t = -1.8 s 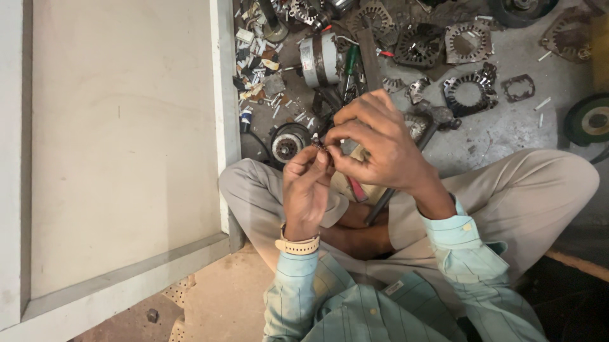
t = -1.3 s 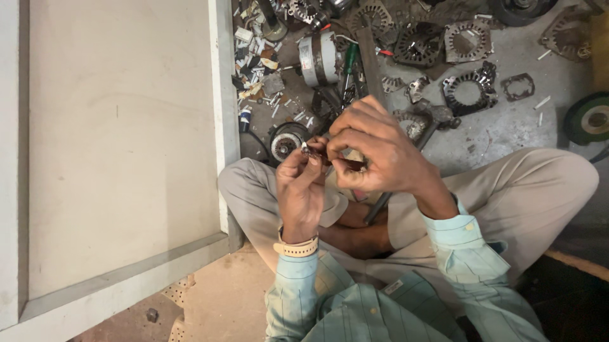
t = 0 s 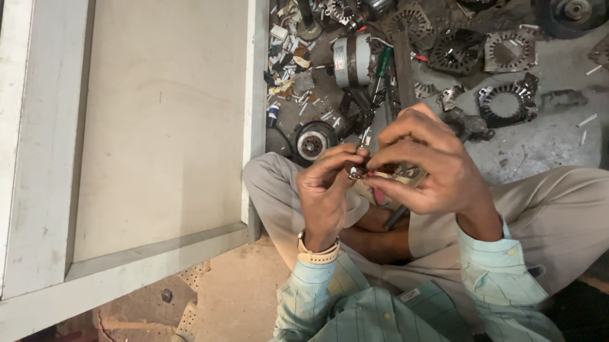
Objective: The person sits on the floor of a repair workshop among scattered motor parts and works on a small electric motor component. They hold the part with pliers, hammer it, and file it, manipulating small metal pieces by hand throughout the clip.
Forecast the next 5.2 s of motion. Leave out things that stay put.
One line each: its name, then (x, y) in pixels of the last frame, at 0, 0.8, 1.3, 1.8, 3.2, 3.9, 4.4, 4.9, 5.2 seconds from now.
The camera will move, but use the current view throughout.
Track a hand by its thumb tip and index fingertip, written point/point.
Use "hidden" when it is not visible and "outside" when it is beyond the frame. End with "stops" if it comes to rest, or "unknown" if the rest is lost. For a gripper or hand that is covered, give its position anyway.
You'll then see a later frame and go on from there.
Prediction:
copper winding bundle: (362, 174) (344, 169) (321, 173) (308, 171) (313, 158) (326, 157) (328, 163) (313, 153) (319, 166)
left hand: (356, 169)/(358, 159) (345, 169)/(345, 158) (316, 172)/(317, 163) (297, 176)/(297, 166) (300, 159)/(299, 148) (313, 157)/(314, 145) (312, 161)/(317, 153) (292, 152)/(299, 145) (301, 163)/(306, 155)
right hand: (370, 182)/(375, 161) (358, 176)/(361, 164) (343, 187)/(348, 175) (343, 176)/(346, 165) (344, 158)/(346, 151) (360, 140)/(357, 130) (353, 161)/(345, 148) (364, 175)/(365, 174) (391, 146)/(390, 142)

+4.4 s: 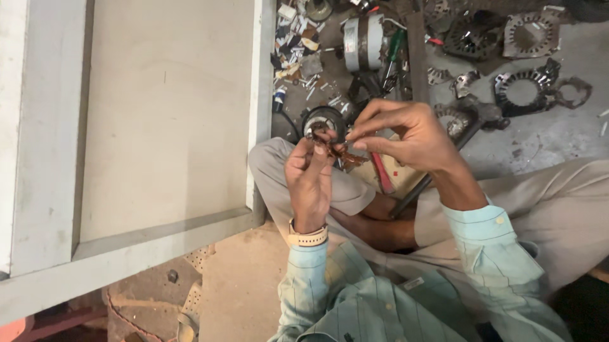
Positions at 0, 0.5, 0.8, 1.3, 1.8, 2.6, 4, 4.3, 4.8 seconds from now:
copper winding bundle: (335, 149) (320, 138) (326, 152) (360, 175) (375, 183) (342, 158) (353, 161) (353, 155) (346, 151)
thin wire strand: hidden hidden hidden hidden hidden (375, 134) (398, 130) (401, 126) (387, 125)
left hand: (319, 147)/(324, 139) (299, 137)/(306, 130) (308, 149)/(313, 140) (347, 167)/(358, 160) (360, 171)/(371, 164) (366, 146)/(366, 138) (378, 155)/(383, 156) (382, 152)/(385, 151) (381, 143)/(379, 130)
right hand: (360, 148)/(353, 134) (371, 162)/(372, 161) (402, 133)/(400, 129) (383, 137)/(379, 128) (390, 141)/(382, 136) (386, 127)/(384, 122) (408, 108)/(410, 101) (415, 104)/(417, 97) (408, 109)/(406, 104)

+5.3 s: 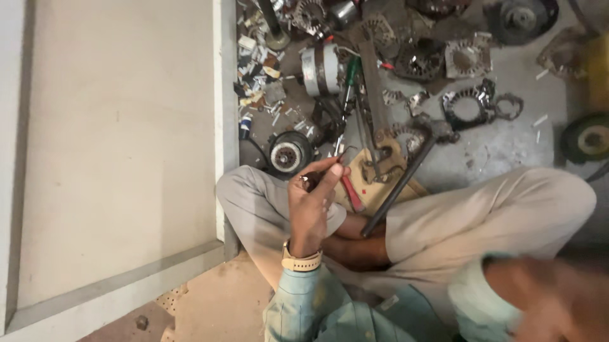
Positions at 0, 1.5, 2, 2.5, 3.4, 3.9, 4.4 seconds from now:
copper winding bundle: (312, 180) (304, 173) (303, 180) (307, 183) (313, 176) (296, 161) hidden
thin wire strand: (347, 150) (331, 153) (332, 154) (333, 156) (340, 152) hidden hidden
left hand: (336, 169)/(339, 160) (325, 163)/(334, 155) (329, 166)/(331, 158) (332, 164)/(332, 155) (335, 159)/(336, 151) (314, 152)/(319, 151) (298, 155)/(298, 150)
right hand: (470, 310)/(484, 290) (340, 157)/(325, 138) (339, 152)/(328, 138) (337, 154)/(331, 148) (345, 145)/(338, 144) (338, 150)/(329, 144) (312, 157)/(304, 159)

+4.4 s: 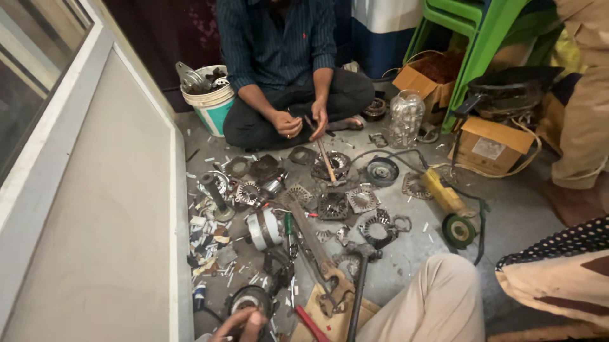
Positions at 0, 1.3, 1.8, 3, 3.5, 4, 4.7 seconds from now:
copper winding bundle: hidden (262, 302) (274, 278) (288, 280) (270, 283) (295, 294) (289, 299)
thin wire strand: hidden hidden (298, 258) (311, 252) (297, 259) (308, 270) (303, 273)
left hand: (254, 315)/(254, 310) (279, 289)/(284, 283) (291, 269)/(295, 265) (308, 262)/(308, 255) (293, 267)/(293, 264) (297, 281)/(296, 268) (295, 281)/(295, 270)

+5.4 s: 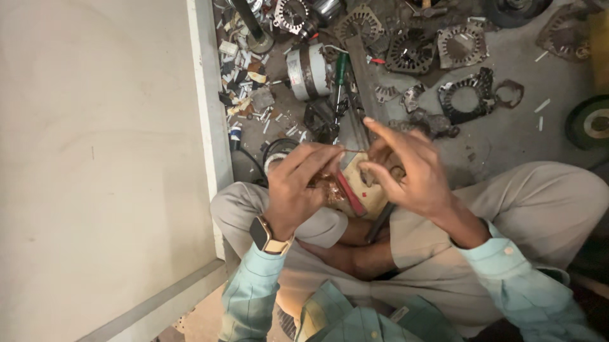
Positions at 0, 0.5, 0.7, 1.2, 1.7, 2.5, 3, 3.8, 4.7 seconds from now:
copper winding bundle: (328, 186) (335, 190) (333, 189) (336, 190) (338, 192) (327, 185) (333, 182) (340, 189) (353, 182)
thin wire strand: (355, 151) (354, 157) (349, 156) (350, 161) (356, 164) (355, 157) (356, 157) (360, 157) (366, 151)
left hand: (335, 164)/(340, 148) (326, 175)/(341, 153) (324, 176)/(340, 154) (327, 179)/(340, 156) (329, 181)/(345, 159) (319, 176)/(337, 153) (333, 169)/(341, 149) (331, 176)/(344, 154) (342, 173)/(351, 146)
right hand: (368, 166)/(367, 136) (367, 168)/(356, 172) (362, 172)/(355, 145) (357, 169)/(353, 177) (363, 170)/(356, 184) (366, 171)/(360, 147) (372, 168)/(363, 153) (372, 161)/(364, 174) (379, 150)/(373, 169)

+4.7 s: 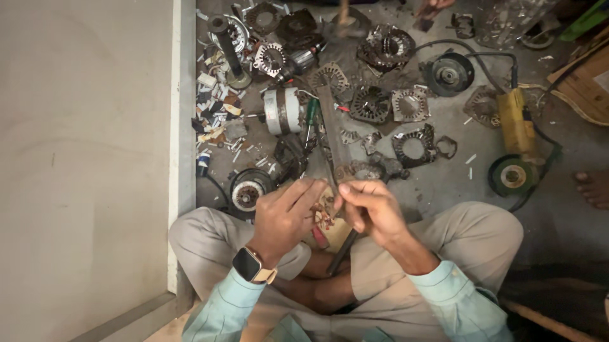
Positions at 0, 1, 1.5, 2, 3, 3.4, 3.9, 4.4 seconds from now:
copper winding bundle: (321, 214) (315, 211) (309, 207) (306, 196) (306, 191) (305, 192) (308, 199) (310, 199)
thin wire strand: (333, 186) (334, 182) (331, 181) (342, 174) (335, 172) (333, 173) (337, 180) (332, 181)
left hand: (311, 205)/(321, 181) (309, 198)/(318, 179) (309, 198)/(316, 177) (334, 184)/(333, 170) (333, 184)/(334, 175) (331, 187)/(332, 179) (333, 191)/(334, 185) (332, 192)/(332, 184)
right hand: (344, 187)/(337, 204) (346, 183)/(338, 189) (341, 186)/(336, 182) (348, 182)/(338, 181) (347, 184)/(337, 172) (340, 185)/(339, 165) (342, 184)/(338, 171) (343, 187)/(336, 182)

